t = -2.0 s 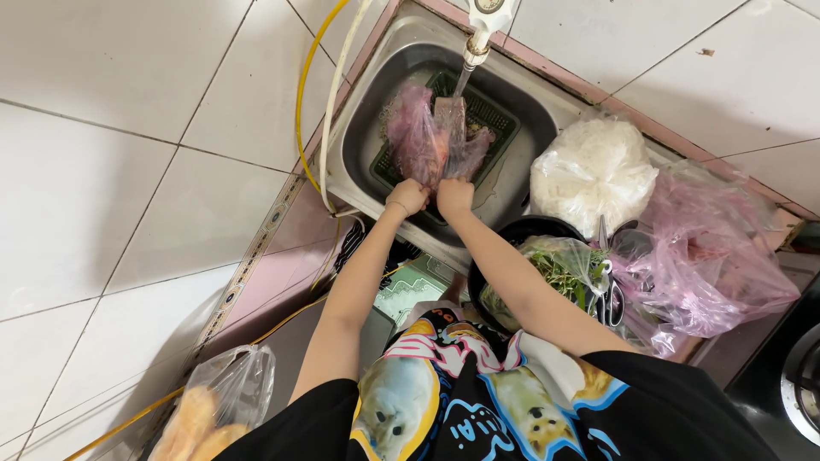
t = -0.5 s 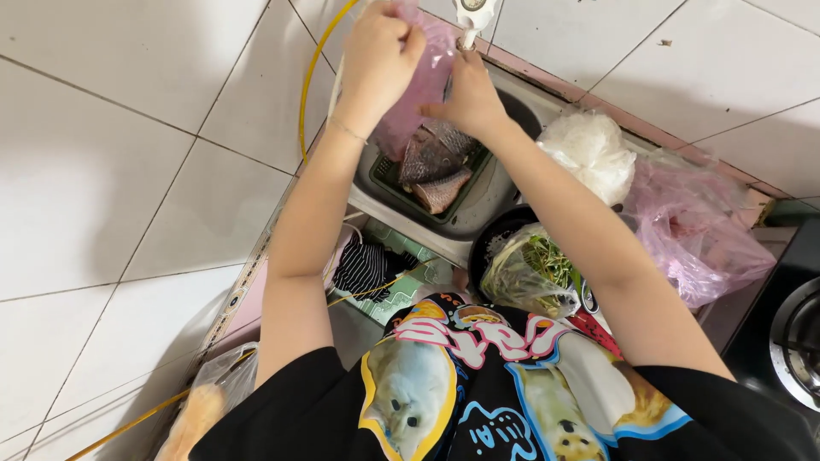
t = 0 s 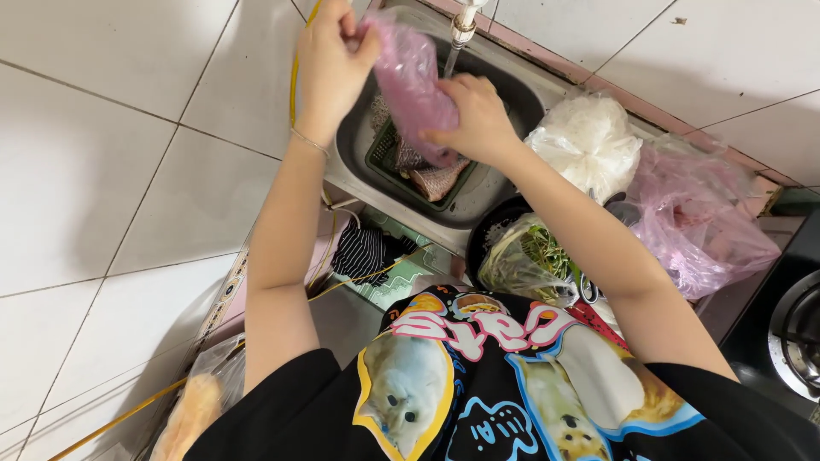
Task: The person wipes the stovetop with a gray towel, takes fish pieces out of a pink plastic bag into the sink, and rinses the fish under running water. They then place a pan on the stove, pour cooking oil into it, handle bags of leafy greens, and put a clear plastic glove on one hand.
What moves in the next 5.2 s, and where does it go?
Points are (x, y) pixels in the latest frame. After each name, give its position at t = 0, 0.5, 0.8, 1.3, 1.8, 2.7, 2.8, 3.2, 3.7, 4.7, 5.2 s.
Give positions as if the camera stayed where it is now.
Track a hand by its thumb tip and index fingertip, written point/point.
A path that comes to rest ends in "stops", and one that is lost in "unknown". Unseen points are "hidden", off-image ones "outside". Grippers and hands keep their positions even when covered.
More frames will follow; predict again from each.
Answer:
small pink plastic bag: (413, 85) (419, 146) (416, 161) (436, 144) (463, 157) (785, 214) (780, 257) (731, 212) hidden hidden hidden
large pink plastic bag: (702, 211) (702, 211) (702, 211) (702, 211) (716, 220) (761, 215) (760, 212) (730, 186) (757, 165) (690, 98) (761, 32)
left hand: (372, 30)/(358, 26) (433, 154)/(436, 147) (416, 150)/(415, 137) (435, 136)/(433, 130) (457, 147)/(459, 138) (762, 206)/(783, 196) (788, 224)/(812, 215) (721, 202)/(752, 188) (709, 260)/(709, 256) outside outside
right hand: (431, 132)/(445, 86) (571, 202)/(589, 168) (656, 231)/(676, 208) (760, 276)/(783, 267) (797, 205)/(805, 201) (819, 175)/outside outside outside unknown

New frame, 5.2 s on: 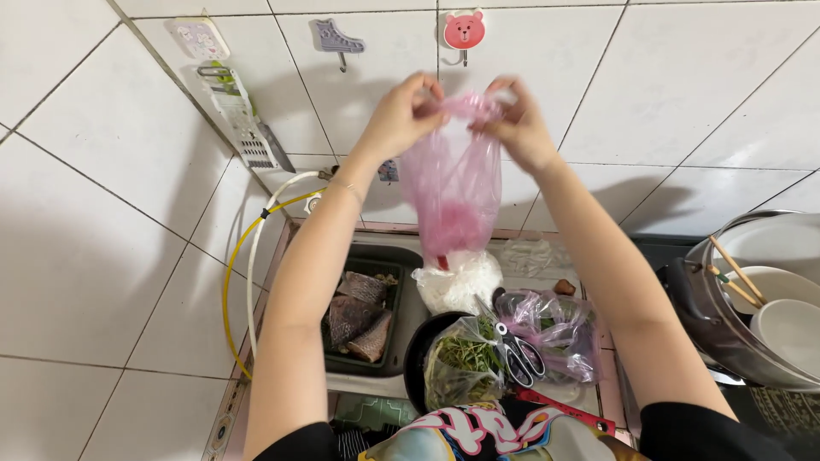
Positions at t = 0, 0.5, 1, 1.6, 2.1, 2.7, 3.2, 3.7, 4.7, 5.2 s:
large pink plastic bag: (452, 182) (481, 144) (463, 190) stops
rectangular fish piece: (363, 287) (363, 287) (363, 287) (325, 290) (350, 282) (341, 273) (343, 284) (326, 292) (331, 278) (335, 280)
left hand: (447, 118)/(441, 101) (446, 119)/(449, 102) (349, 265)/(351, 266) (316, 281)/(315, 283) (342, 276)/(336, 276) (297, 309)/(295, 310) (334, 268)/(335, 269) (301, 297)/(298, 291) (303, 264)/(304, 268) unknown
right hand: (480, 122)/(488, 95) (506, 127)/(508, 92) (398, 269)/(393, 264) (315, 277)/(317, 281) (367, 267)/(366, 269) (343, 314)/(344, 314) (358, 281)/(357, 282) (320, 285)/(316, 282) (323, 263)/(322, 263) (353, 278)/(355, 263)

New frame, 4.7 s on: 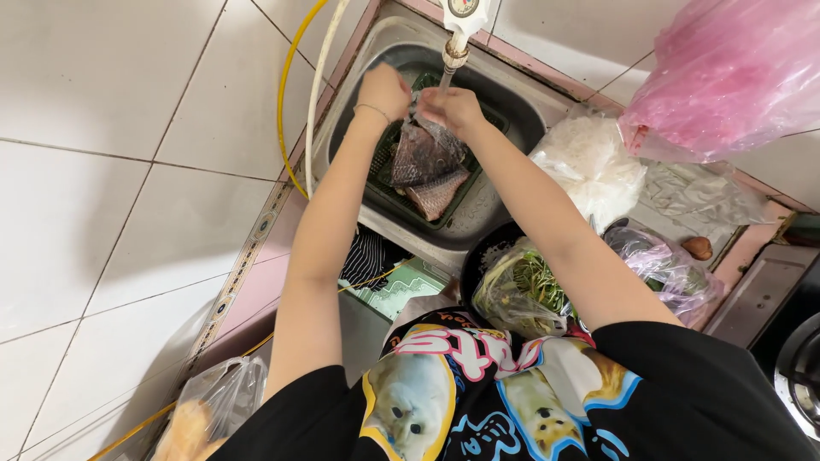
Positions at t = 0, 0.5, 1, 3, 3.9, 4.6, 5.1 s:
right hand: (427, 94)/(424, 93) (455, 128)/(462, 108) (488, 105)/(489, 54) outside outside outside outside

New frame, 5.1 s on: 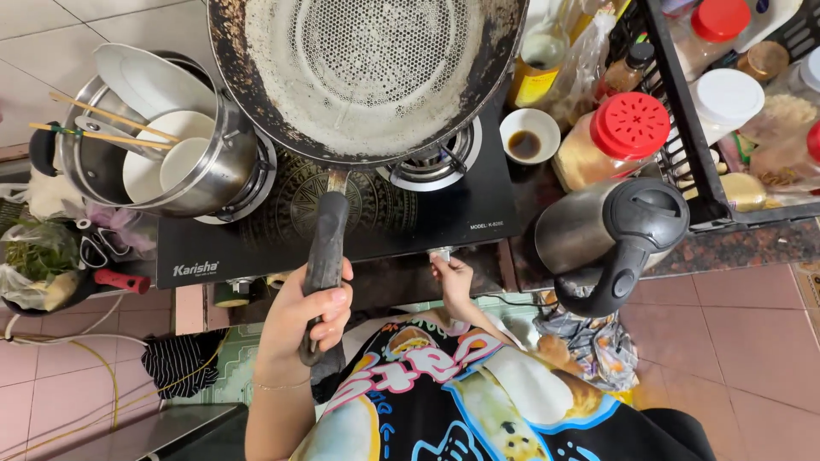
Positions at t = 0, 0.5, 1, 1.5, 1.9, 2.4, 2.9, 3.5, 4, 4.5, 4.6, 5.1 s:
worn frying pan with black handle: (365, 45) (370, 61) (374, 107) (371, 95) (371, 95) (371, 95) (343, 100) outside outside outside outside (146, 70)
silver stove knob: (439, 255) (411, 245) stops
left hand: (341, 293)/(345, 274) (355, 272)/(358, 259) (382, 274)/(381, 267) (334, 266)/(337, 248) (269, 254)/(270, 245) (380, 265)/(398, 270) (362, 254)/(364, 247) (101, 357)/(99, 332) (77, 304)/(43, 297) (77, 301)/(32, 297) (81, 295)/(33, 293) (259, 332)/(270, 295)
right hand: (435, 253)/(434, 260) (440, 272)/(434, 271) (449, 296)/(445, 284) (442, 311)/(438, 292) (439, 314)/(435, 292) (434, 325)/(433, 300) (436, 307)/(429, 288) (384, 273)/(375, 257) (406, 276)/(398, 260) (397, 273)/(390, 257) (404, 277)/(398, 260) (437, 304)/(434, 285)

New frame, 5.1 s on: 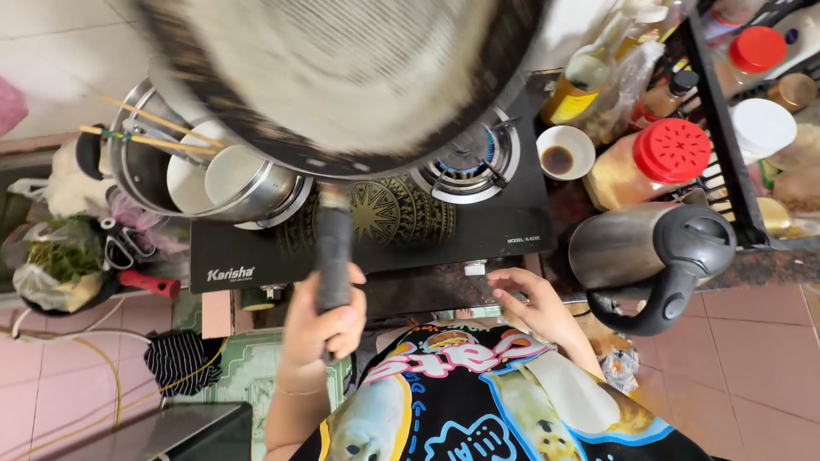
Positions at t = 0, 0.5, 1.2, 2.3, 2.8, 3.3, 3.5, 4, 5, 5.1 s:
worn frying pan with black handle: (343, 45) (451, 109) (434, 99) (490, 87) stops
cooking oil bottle with gold cap: outside outside outside outside (725, 18) outside (703, 266) (529, 258) (578, 277) (603, 289)
left hand: (351, 313)/(356, 278) (415, 282)/(418, 268) (415, 266)/(427, 262) (298, 276)/(309, 262) (303, 268)/(314, 250) (400, 228)/(415, 212) (458, 252)/(475, 234) (523, 243)/(526, 185) (489, 284)/(521, 183) (499, 309)/(535, 199)
right hand: (496, 294)/(491, 275) (493, 294)/(487, 278) (520, 343)/(514, 315) (635, 26)/outside unknown

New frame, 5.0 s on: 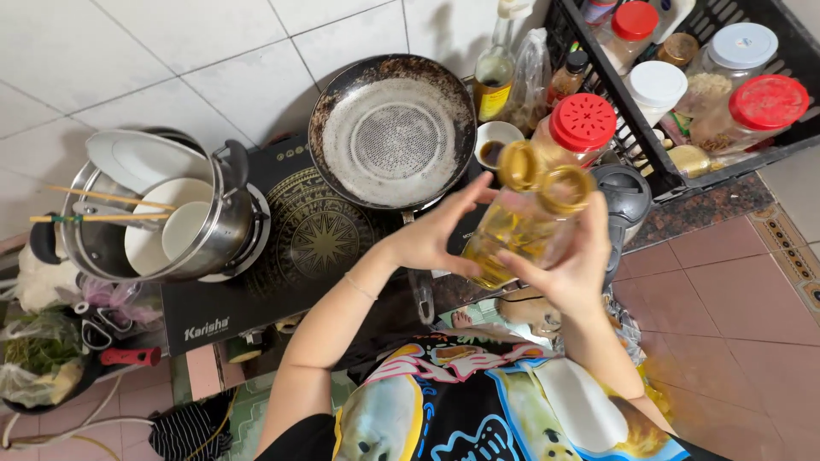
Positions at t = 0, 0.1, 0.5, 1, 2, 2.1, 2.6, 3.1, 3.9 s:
cooking oil bottle with gold cap: (523, 228) (534, 227) (425, 178) (338, 236) (338, 239) (338, 238) (342, 234) (354, 219) (373, 184)
left hand: (481, 273)/(487, 175) (496, 294)/(503, 186) (421, 262)/(370, 173) (349, 263)/(308, 219) (340, 267)/(316, 214) (340, 266)/(317, 212) (341, 262)/(322, 205) (352, 252)/(338, 194) (366, 220)/(354, 161)
right hand: (498, 253)/(553, 198) (523, 262)/(574, 184) (457, 282)/(513, 154) (426, 274)/(416, 277) (428, 280)/(427, 291) stops

